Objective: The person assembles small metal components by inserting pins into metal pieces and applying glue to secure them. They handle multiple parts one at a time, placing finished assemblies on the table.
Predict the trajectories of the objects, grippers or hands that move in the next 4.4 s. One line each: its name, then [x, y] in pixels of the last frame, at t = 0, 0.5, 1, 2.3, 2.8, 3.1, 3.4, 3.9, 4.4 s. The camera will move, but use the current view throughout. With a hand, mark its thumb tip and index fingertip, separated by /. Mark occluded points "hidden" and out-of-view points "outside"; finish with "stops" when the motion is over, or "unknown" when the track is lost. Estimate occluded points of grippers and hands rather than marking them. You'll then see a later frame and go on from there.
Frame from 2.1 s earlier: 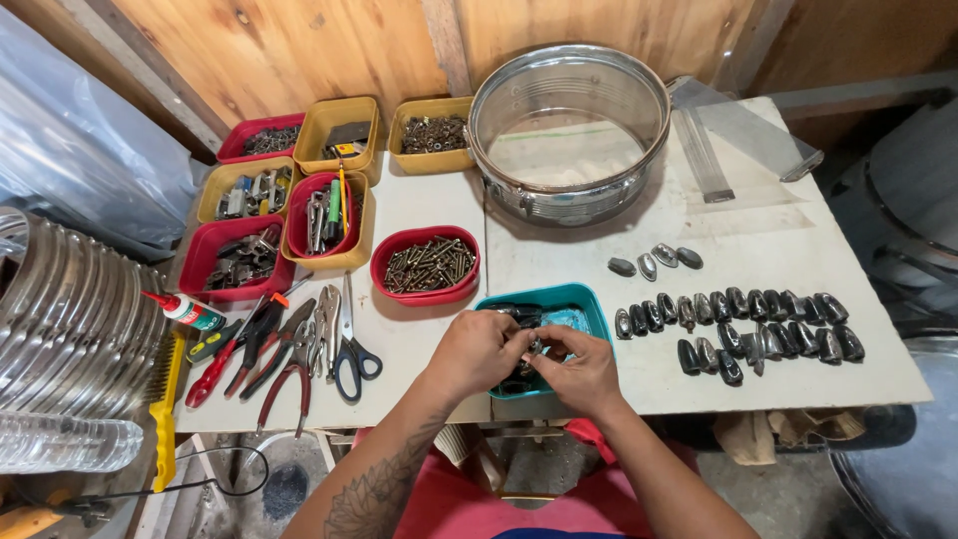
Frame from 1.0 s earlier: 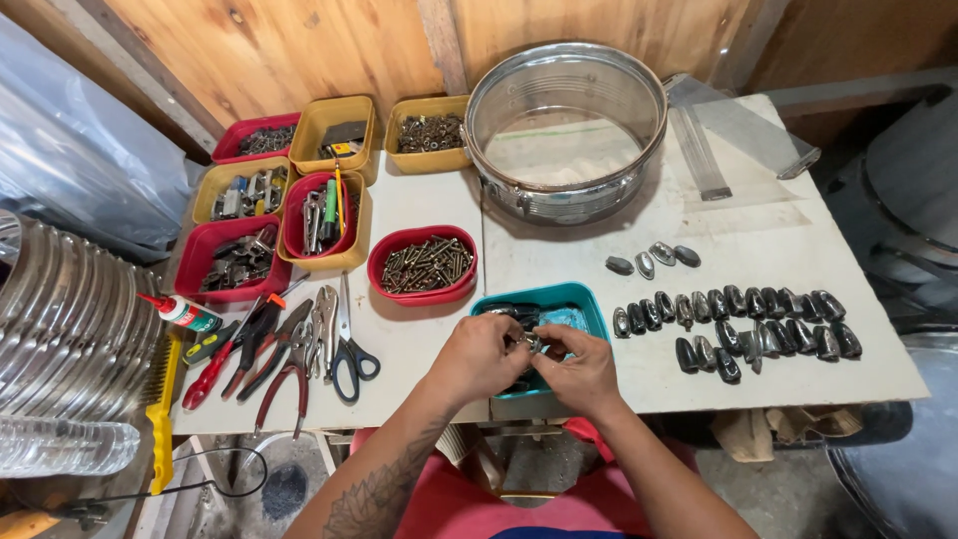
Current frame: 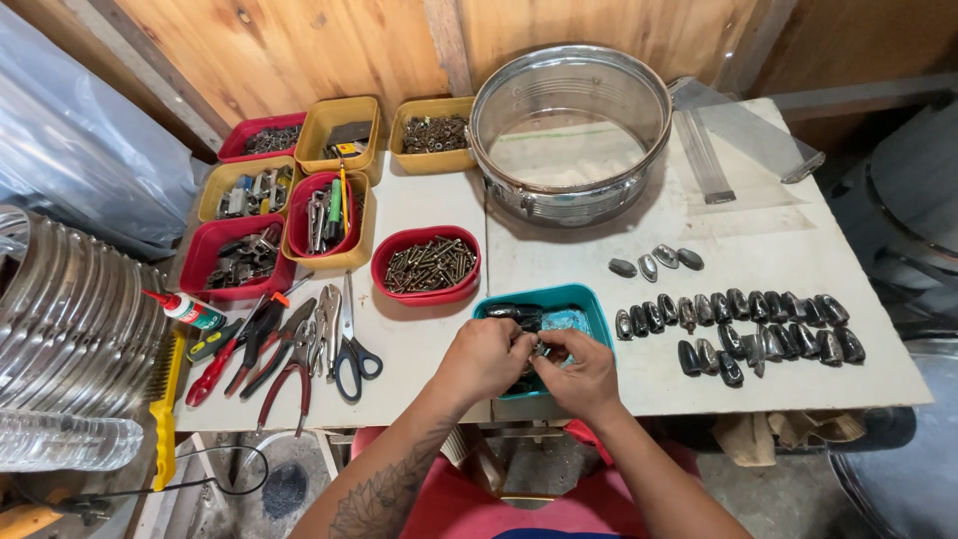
chrome teardrop drum lug: [539, 349] [539, 351] [540, 351] [539, 349] [539, 351] [537, 348] [529, 342] [544, 329] [542, 330]
left hand: [527, 339]/[520, 345] [530, 338]/[520, 354] [526, 337]/[525, 346] [530, 341]/[534, 333] [536, 331]/[515, 346] [532, 329]/[526, 329] [492, 309]/[495, 300] [498, 345]/[481, 342] [494, 340]/[480, 343]
right hand: [537, 358]/[537, 337] [539, 359]/[537, 342] [536, 362]/[537, 339] [538, 362]/[540, 338] [534, 360]/[539, 342] [533, 359]/[538, 341] [533, 356]/[539, 335] [543, 340]/[559, 321] [544, 342]/[560, 322]

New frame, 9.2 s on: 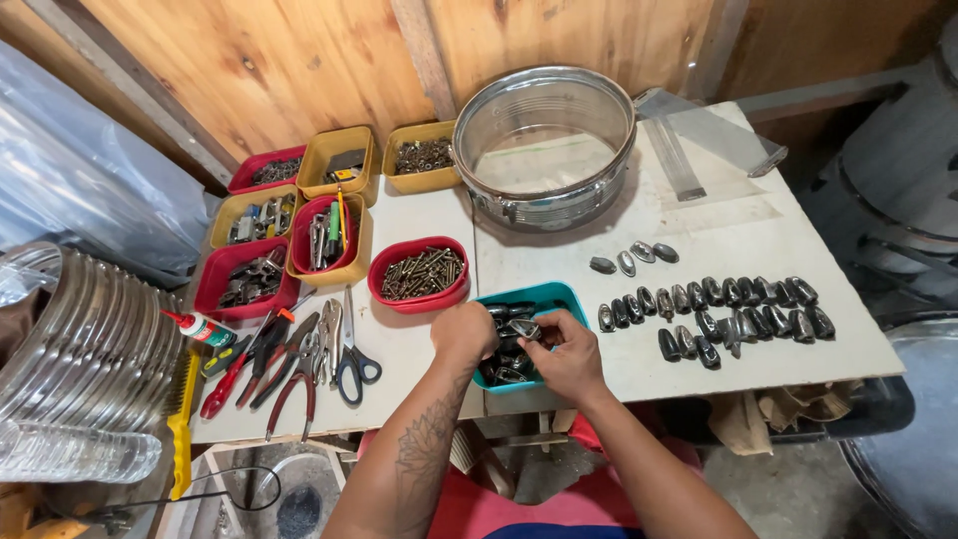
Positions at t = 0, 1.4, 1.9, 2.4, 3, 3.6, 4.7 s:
chrome teardrop drum lug: [525, 329] [530, 324] [523, 327] [421, 344] [410, 349] stops
small metal pin: hidden [484, 349] [450, 324] [380, 331] [395, 343] stops
left hand: [481, 349]/[477, 335] [491, 343]/[482, 342] [450, 327]/[446, 328] [381, 334]/[381, 330] [391, 350]/[392, 348] [363, 333]/[362, 321] [499, 346]/[499, 331]
right hand: [526, 341]/[539, 320] [527, 335]/[544, 316] [522, 338]/[534, 320] [424, 354]/[418, 334] [417, 357]/[417, 338] [553, 314]/[560, 296] [552, 347]/[554, 314]

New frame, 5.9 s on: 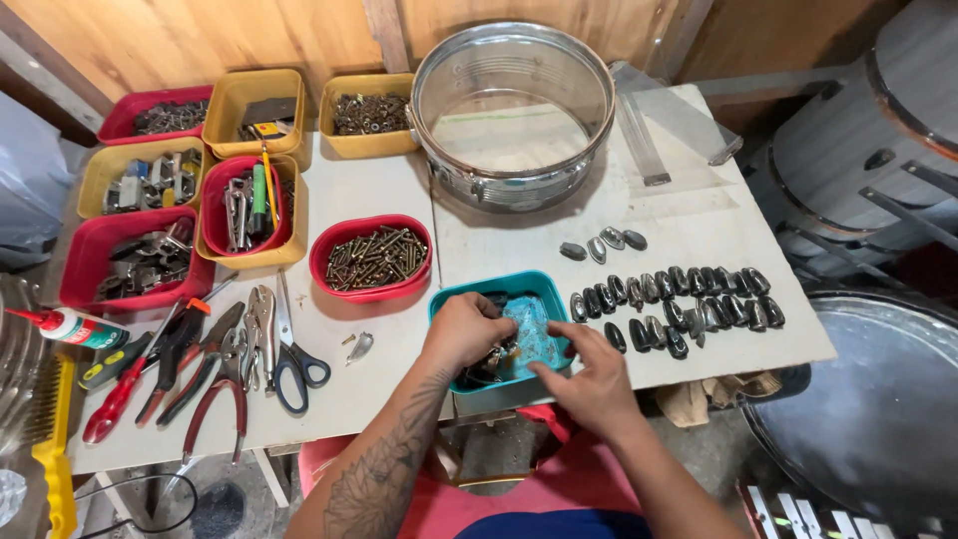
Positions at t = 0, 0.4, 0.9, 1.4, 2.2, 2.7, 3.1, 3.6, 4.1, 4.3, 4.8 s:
dark teardrop drum lug: [501, 320] [576, 335] [605, 344] stops
dark teardrop drum lug: hidden hidden hidden hidden hidden hidden [500, 310] [512, 301] [581, 307] [638, 325] [644, 374]
dark teardrop drum lug: hidden hidden hidden hidden hidden hidden hidden [467, 307] [528, 324] [569, 381] hidden
left hand: [513, 330]/[499, 321] [516, 320]/[510, 314] [525, 327]/[520, 329] [524, 322]/[521, 310] [395, 132]/[392, 130] [324, 122]/[324, 111] [456, 323]/[464, 301] [456, 327]/[458, 299] [522, 332]/[515, 318] [573, 397]/[575, 377] [605, 393]/[598, 387]
right hand: [530, 366]/[548, 326] [566, 348]/[575, 329] [598, 354]/[612, 350] [604, 348]/[619, 344] [508, 356]/[512, 348] [496, 360]/[495, 345] [502, 325]/[498, 309] [507, 315]/[507, 291] [592, 302]/[576, 290] [626, 339]/[622, 315] [635, 381]/[641, 365]

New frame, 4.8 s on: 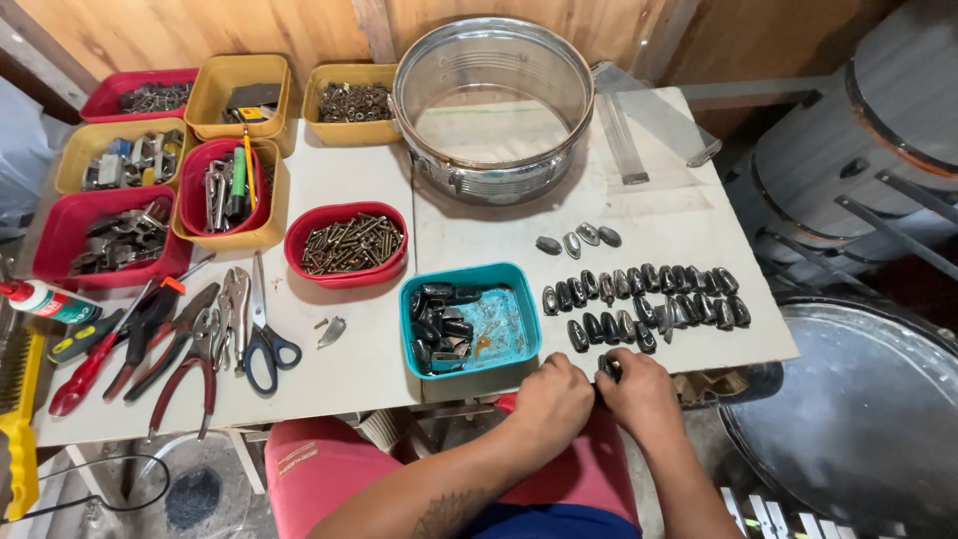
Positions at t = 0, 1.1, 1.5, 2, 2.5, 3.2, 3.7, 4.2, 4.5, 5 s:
dark teardrop drum lug: [609, 367] [596, 348] stops
shiny chrome drum lug: hidden [462, 338] [476, 342] [489, 344] [486, 349] [482, 355] [487, 356] [490, 356] [512, 343] [620, 319]
left hand: [571, 385]/[565, 379] [447, 354]/[453, 336] [460, 354]/[468, 319] [478, 357]/[476, 312] [492, 377]/[479, 322] [459, 340]/[476, 333] [464, 349]/[474, 336] [469, 354]/[484, 343] [463, 346]/[476, 333] [447, 343]/[450, 343]
right hand: [601, 374]/[608, 359] [472, 357]/[466, 318] [484, 361]/[483, 320] [488, 367]/[499, 319] [503, 344]/[490, 326] [502, 353]/[506, 349] [502, 370]/[511, 351] [510, 364]/[509, 353] [522, 357]/[519, 331] [614, 327]/[627, 314]

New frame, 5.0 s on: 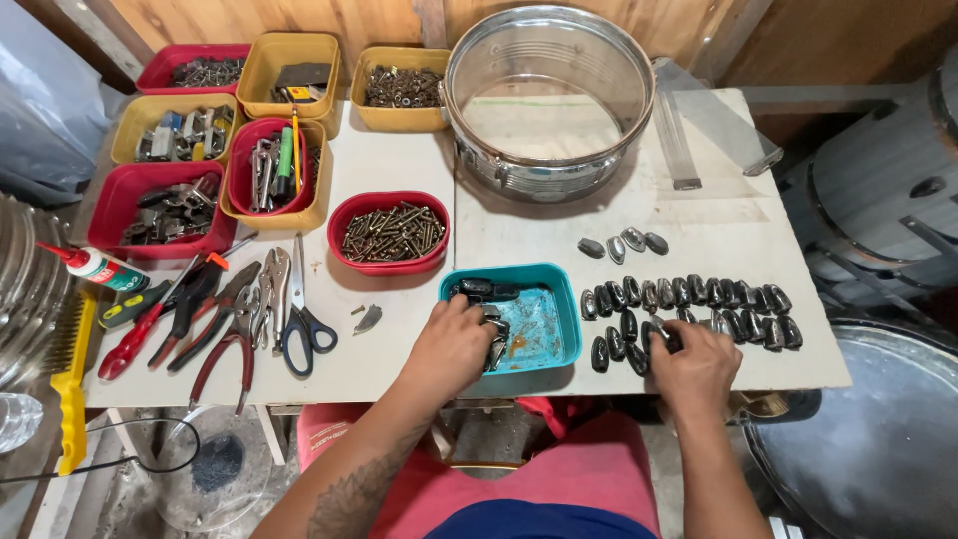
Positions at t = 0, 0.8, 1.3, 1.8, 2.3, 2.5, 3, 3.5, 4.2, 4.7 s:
chrome teardrop drum lug: hidden [534, 313] [582, 302] [677, 239] [662, 238] stops
chrome teardrop drum lug: hidden hidden hidden hidden hidden [515, 316] [528, 321] [692, 238] stops
dark teardrop drum lug: hidden hidden hidden hidden hidden hidden hidden hidden [506, 313] [610, 299]
left hand: [483, 342]/[485, 342] [529, 321]/[529, 311] [523, 318]/[526, 308] [463, 333]/[465, 319] [505, 325]/[498, 324] [510, 318]/[513, 307] [515, 318]/[517, 307] [487, 336]/[480, 329] [505, 334]/[506, 312] [567, 305]/[567, 287]
right hand: [653, 338]/[668, 326] [568, 338]/[570, 322] [575, 327]/[589, 300] [679, 249]/[685, 237] [584, 280]/[587, 263] [559, 315]/[555, 297] [527, 347]/[533, 309] [675, 247]/[694, 242] [598, 283]/[596, 253] [619, 312]/[623, 289]

